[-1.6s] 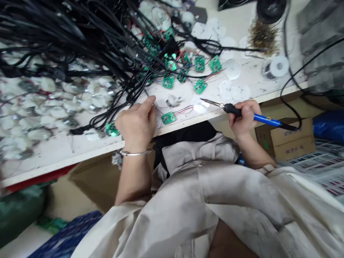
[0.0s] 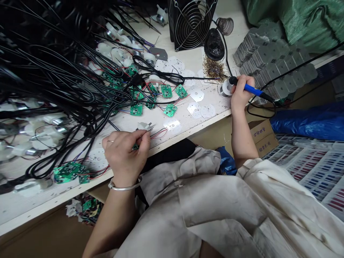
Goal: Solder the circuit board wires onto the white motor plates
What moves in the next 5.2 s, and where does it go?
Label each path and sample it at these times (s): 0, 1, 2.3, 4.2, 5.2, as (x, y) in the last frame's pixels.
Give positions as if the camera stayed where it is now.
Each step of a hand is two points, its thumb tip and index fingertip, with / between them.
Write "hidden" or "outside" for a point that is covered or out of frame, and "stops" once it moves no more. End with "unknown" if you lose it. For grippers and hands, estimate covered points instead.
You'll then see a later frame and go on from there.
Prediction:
blue soldering iron: (243, 86) (209, 130) (214, 125) (218, 115) (199, 123)
round white plate: (195, 110) (195, 110) (195, 110) (184, 122) (177, 128)
green circuit board with wires: (170, 110) (170, 110) (170, 110) (170, 110) (148, 139)
left hand: (146, 135)/(147, 136) (168, 133)/(169, 136) (167, 132)/(168, 136) (186, 127)/(182, 120) (161, 129)/(161, 130)
right hand: (245, 74)/(237, 81) (204, 123)/(199, 128) (216, 117)/(207, 120) (212, 119)/(211, 109) unknown

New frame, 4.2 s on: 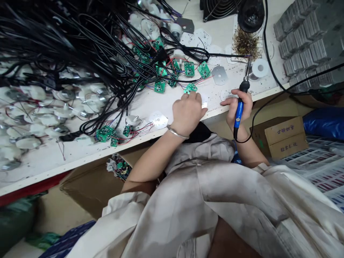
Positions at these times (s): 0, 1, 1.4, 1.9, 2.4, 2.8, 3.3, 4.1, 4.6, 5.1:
blue soldering iron: (241, 99) (218, 105) (208, 107) (208, 110) (217, 112) (224, 116) (221, 115) (224, 115) (253, 104) (277, 65)
round white plate: (203, 102) (196, 106) (192, 108) stops
green circuit board with wires: (190, 90) (167, 114) (167, 107) hidden hidden hidden hidden hidden hidden hidden
left hand: (204, 109)/(201, 101) (180, 105)/(179, 107) (188, 113)/(188, 115) (186, 109)/(187, 112) (182, 112)/(183, 114) (180, 112)/(181, 115) (180, 111)/(180, 115) (179, 111)/(180, 115) (180, 113)/(182, 114) (180, 122)/(186, 117)

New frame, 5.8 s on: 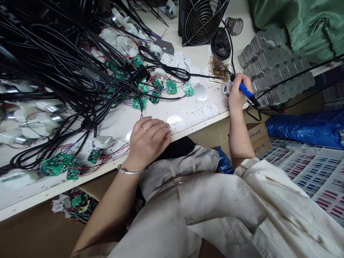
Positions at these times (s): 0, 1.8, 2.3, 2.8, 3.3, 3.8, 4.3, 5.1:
blue soldering iron: (241, 85) (209, 131) (215, 127) (198, 132) (197, 131) (193, 130) stops
left hand: (169, 131)/(170, 132) (169, 130)/(171, 132) (169, 129)/(170, 132) (172, 130)/(173, 130) outside outside unknown
right hand: (242, 74)/(236, 78) (203, 126)/(197, 130) (211, 122)/(201, 123) (191, 134)/(187, 129) (191, 132)/(190, 125) (186, 132)/(184, 125) (185, 131)/(182, 126) (186, 132)/(181, 124)

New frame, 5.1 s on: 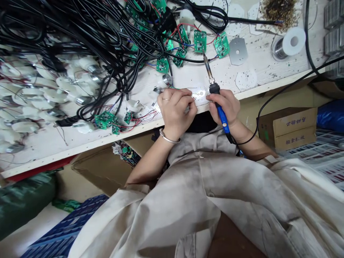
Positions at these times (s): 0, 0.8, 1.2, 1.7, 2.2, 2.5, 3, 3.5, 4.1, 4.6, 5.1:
blue soldering iron: (219, 105) (248, 105) (246, 106) (247, 105) (251, 103) (244, 103) (219, 104) (218, 103) (217, 105) (217, 105) (221, 104)
left hand: (192, 100)/(193, 103) (193, 101)/(193, 105) (193, 101)/(193, 106) (193, 101)/(193, 106) (192, 101)/(193, 105) (192, 101)/(193, 106) (189, 106)/(190, 101) (175, 99)/(175, 80) (153, 83)/(150, 75) (173, 64)/(166, 59) (195, 89)/(191, 92)
right hand: (209, 104)/(205, 95) (240, 96)/(229, 102) (237, 97)/(226, 102) (238, 96)/(226, 101) (245, 94)/(232, 98) (239, 98)/(235, 89) (211, 106)/(208, 94) (211, 104)/(209, 93) (208, 106)/(203, 95) (209, 105)/(205, 95) (211, 106)/(210, 92)

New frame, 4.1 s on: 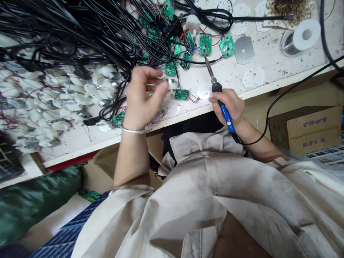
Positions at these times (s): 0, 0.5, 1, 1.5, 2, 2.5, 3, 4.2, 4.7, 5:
blue soldering iron: (222, 105) (222, 104) (226, 103) (254, 102) (249, 103) (250, 103) (277, 79) (247, 73) (225, 94) (205, 100)
round white plate: (205, 94) (205, 94) (205, 94) (205, 94) (205, 94) (205, 94) (205, 94) (205, 94) (205, 94) (185, 98)
speckled white plate: (253, 78) (253, 78) (253, 78) (253, 78) (253, 78) (253, 78) (253, 78) (253, 78) (212, 98) hidden
green circuit board with wires: (181, 94) (181, 94) (181, 94) (181, 94) (181, 94) (181, 94) (181, 94) (181, 94) (170, 102) (163, 108)
left hand: (161, 86)/(158, 78) (180, 67)/(173, 63) (200, 90)/(196, 93) (200, 100)/(199, 103) (199, 99)/(198, 103) (199, 99)/(199, 103) (199, 101)/(198, 101) (174, 102)/(177, 100) (183, 97)/(185, 100) (165, 103)/(165, 104)
right hand: (213, 105)/(208, 95) (214, 104)/(210, 95) (216, 105)/(214, 92) (247, 94)/(237, 96) (240, 95)/(227, 101) (243, 93)/(231, 99) (263, 83)/(267, 68) (226, 85)/(239, 63) (214, 107)/(217, 85) (198, 110)/(192, 93)

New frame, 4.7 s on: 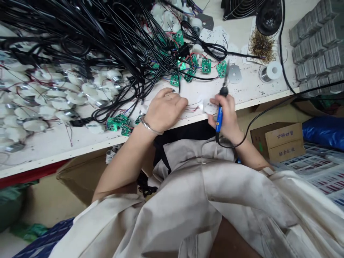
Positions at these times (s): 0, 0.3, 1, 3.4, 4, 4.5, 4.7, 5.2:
blue soldering iron: (221, 105) (204, 108) (225, 108) hidden (240, 103) (243, 113) (239, 114) (240, 116)
round white plate: (196, 106) (188, 105) (193, 105) stops
green circuit board with wires: (174, 108) (167, 112) hidden hidden hidden hidden (172, 101) hidden
left hand: (185, 105)/(185, 107) (168, 108)/(167, 109) (187, 105)/(184, 109) (189, 109)/(191, 109) (184, 110)/(188, 110) (179, 110)/(184, 104) (178, 111)/(184, 104) (186, 111)/(184, 114)
right hand: (211, 115)/(215, 96) (197, 117)/(193, 102) (218, 118)/(216, 102) unknown

